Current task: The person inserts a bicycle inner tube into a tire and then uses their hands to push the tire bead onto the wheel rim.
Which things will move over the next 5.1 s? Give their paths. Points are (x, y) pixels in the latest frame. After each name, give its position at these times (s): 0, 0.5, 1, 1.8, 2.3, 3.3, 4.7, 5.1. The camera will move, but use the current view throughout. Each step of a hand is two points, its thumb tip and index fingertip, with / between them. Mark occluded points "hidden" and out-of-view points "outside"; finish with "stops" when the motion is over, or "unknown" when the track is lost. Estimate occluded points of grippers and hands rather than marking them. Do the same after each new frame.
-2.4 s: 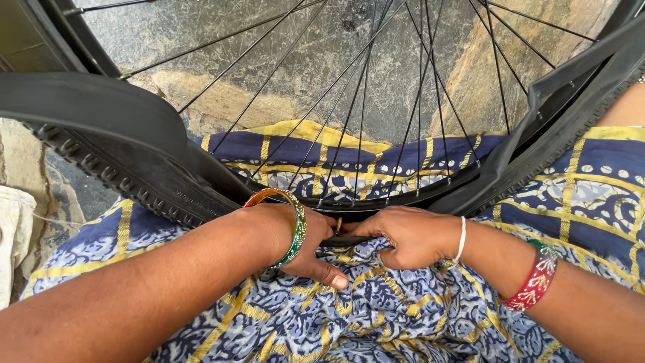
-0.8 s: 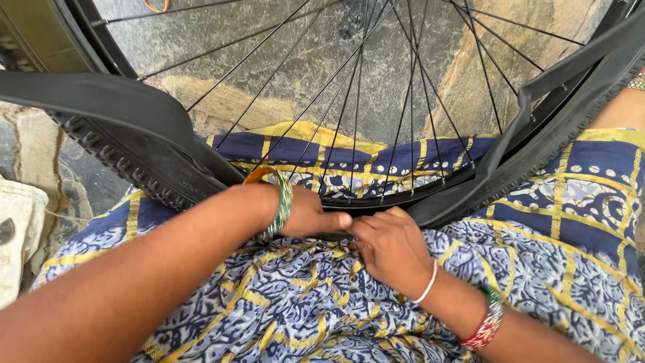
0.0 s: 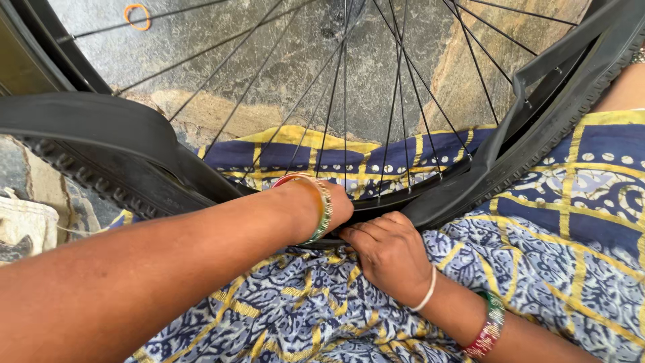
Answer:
spoked bicycle wheel with black knobby tire: (338, 106) (334, 107) (324, 111) (330, 105) (319, 105) (324, 100) (325, 104) (321, 105)
flat black rubber inner tube: (146, 131) (145, 139) (141, 133) (146, 126) (141, 130) (145, 119) (144, 118) (143, 124)
left hand: (314, 227)/(328, 223) (317, 232)/(327, 217) (305, 231)/(313, 206) (297, 226)/(307, 207) (302, 220)/(310, 204) (304, 224)/(314, 208) (310, 214)/(310, 204) (306, 220)/(305, 212)
right hand: (357, 242)/(342, 231) (342, 227)/(349, 228) (362, 258)/(331, 242) (360, 253)/(326, 228) (371, 254)/(323, 231) (370, 265)/(318, 235) (363, 268)/(320, 239) (366, 266)/(328, 244)

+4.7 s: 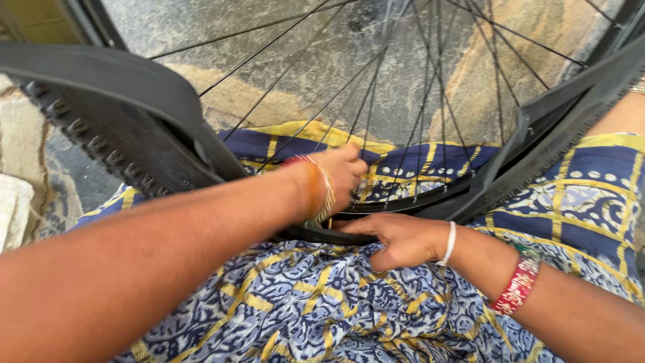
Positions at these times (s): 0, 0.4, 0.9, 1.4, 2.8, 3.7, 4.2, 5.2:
right hand: (378, 266)/(334, 235) (379, 265)/(341, 240) (379, 266)/(341, 242) (370, 266)/(329, 232) (371, 257)/(344, 245) (374, 265)/(338, 239) (375, 264)/(339, 241) (372, 263)/(332, 232)

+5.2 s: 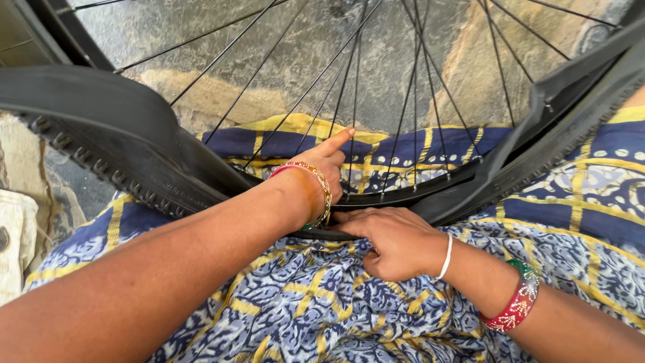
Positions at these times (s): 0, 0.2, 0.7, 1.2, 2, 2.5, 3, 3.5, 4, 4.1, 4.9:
spoked bicycle wheel with black knobby tire: (343, 101) (342, 99) (337, 100) stops
right hand: (375, 257)/(332, 230) (377, 259)/(330, 226) (376, 262)/(343, 247) (377, 257)/(342, 241) (374, 253)/(338, 233) (374, 253)/(341, 235) (376, 256)/(337, 235) (368, 254)/(343, 220) (374, 258)/(334, 237) stops

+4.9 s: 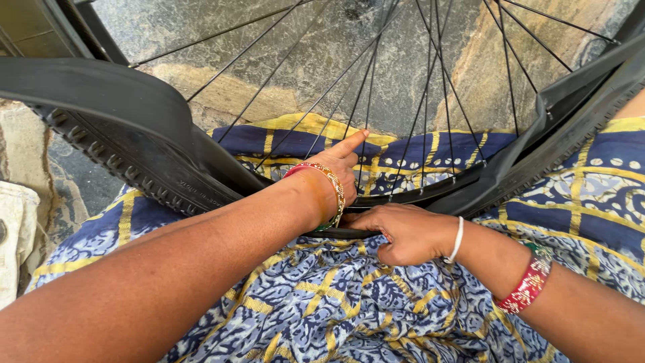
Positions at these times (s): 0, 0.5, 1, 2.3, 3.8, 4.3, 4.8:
spoked bicycle wheel with black knobby tire: (348, 101) (347, 101) (348, 104) (347, 105) (343, 100) (343, 95) (366, 63)
flat black rubber inner tube: (161, 107) (149, 95) (154, 101) (155, 100) (152, 110) (149, 101) (160, 97)
left hand: (328, 202)/(327, 196) (329, 206)/(329, 203) (327, 208)/(325, 203) (325, 212)/(326, 206) (321, 215)/(322, 199) (320, 206)/(317, 199) (313, 184)/(309, 181)
right hand: (384, 254)/(343, 235) (393, 265)/(345, 232) (381, 273)/(336, 230) (389, 264)/(341, 235) (374, 264)/(342, 224) (373, 254)/(341, 227) (362, 262)/(357, 223)

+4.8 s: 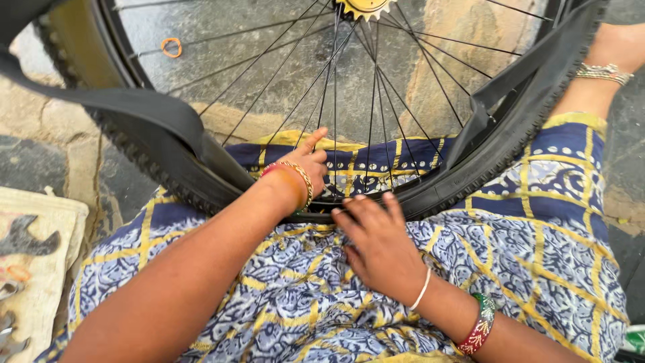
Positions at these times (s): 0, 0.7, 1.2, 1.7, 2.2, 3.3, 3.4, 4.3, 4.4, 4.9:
spoked bicycle wheel with black knobby tire: (338, 81) (358, 112) (356, 103) (286, 96) (288, 102) (296, 107) (297, 109) (274, 107) (276, 106) (289, 107)
flat black rubber inner tube: (176, 119) (202, 73) (189, 73) (110, 116) (89, 110) (111, 107) (114, 106) (93, 122) (98, 123) (114, 109)
left hand: (307, 190)/(306, 189) (258, 177)/(279, 146) (260, 185)/(281, 151) (295, 195)/(302, 184) (302, 203)/(315, 189) (294, 208)/(305, 203) (288, 208)/(302, 203) (308, 203)/(311, 197) (310, 204)/(313, 197) (298, 203)/(308, 199)
right hand: (348, 251)/(338, 212) (345, 229)/(330, 207) (348, 237)/(340, 224) (354, 233)/(334, 208) (339, 248)/(320, 228) (345, 253)/(317, 230) (347, 252)/(319, 230) (336, 225)/(316, 214) (333, 224)/(312, 212) (341, 241)/(318, 224)

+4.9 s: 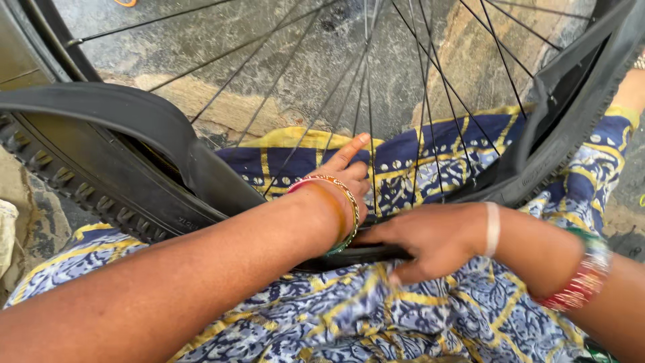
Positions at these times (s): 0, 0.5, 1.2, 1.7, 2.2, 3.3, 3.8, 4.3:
spoked bicycle wheel with black knobby tire: (338, 111) (343, 108) (350, 81) hidden hidden hidden hidden hidden
flat black rubber inner tube: (163, 121) (165, 122) (135, 160) hidden hidden hidden hidden hidden
left hand: (335, 224)/(341, 216) (327, 243)/(335, 223) (242, 170)/(155, 133) (175, 153)/(130, 130) (228, 175)/(205, 140) outside outside outside
right hand: (398, 283)/(360, 253) (386, 273)/(352, 256) (371, 259)/(354, 246) (338, 276)/(327, 245) outside unknown

